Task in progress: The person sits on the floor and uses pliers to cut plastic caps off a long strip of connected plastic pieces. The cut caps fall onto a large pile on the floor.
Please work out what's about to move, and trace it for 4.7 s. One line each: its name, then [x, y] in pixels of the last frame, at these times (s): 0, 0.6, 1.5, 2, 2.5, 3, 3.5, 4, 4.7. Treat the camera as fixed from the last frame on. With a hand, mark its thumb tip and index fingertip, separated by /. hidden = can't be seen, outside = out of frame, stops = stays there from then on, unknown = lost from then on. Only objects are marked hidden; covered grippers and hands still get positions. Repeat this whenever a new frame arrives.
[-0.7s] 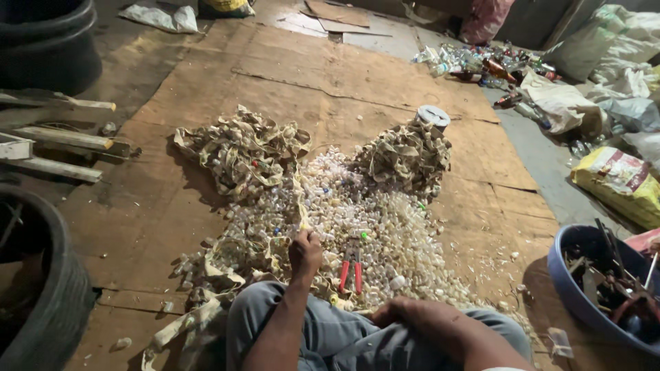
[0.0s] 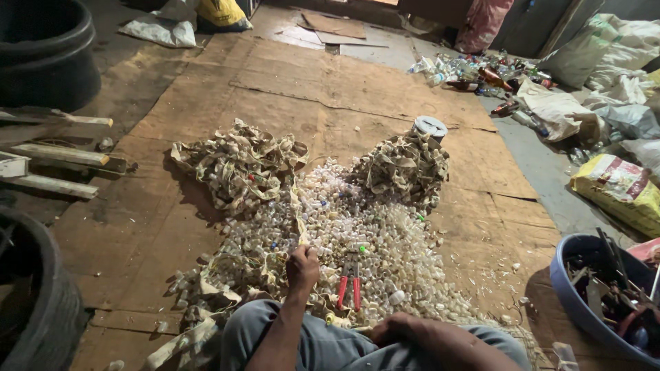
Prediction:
left hand: [312, 250]/[311, 251] [307, 252]/[306, 254] [305, 244]/[306, 244] [311, 249]/[311, 246] [298, 251]/[303, 251] [312, 255]/[298, 245] [321, 259]/[316, 244] [318, 264]/[318, 257] [318, 258]/[315, 257]
right hand: [376, 338]/[368, 346] [393, 157]/[366, 151] [325, 267]/[323, 255] [319, 267]/[313, 256] [325, 265]/[324, 249] [321, 273]/[320, 247] [326, 259]/[321, 258] [328, 260]/[324, 258] [343, 286]/[348, 289]

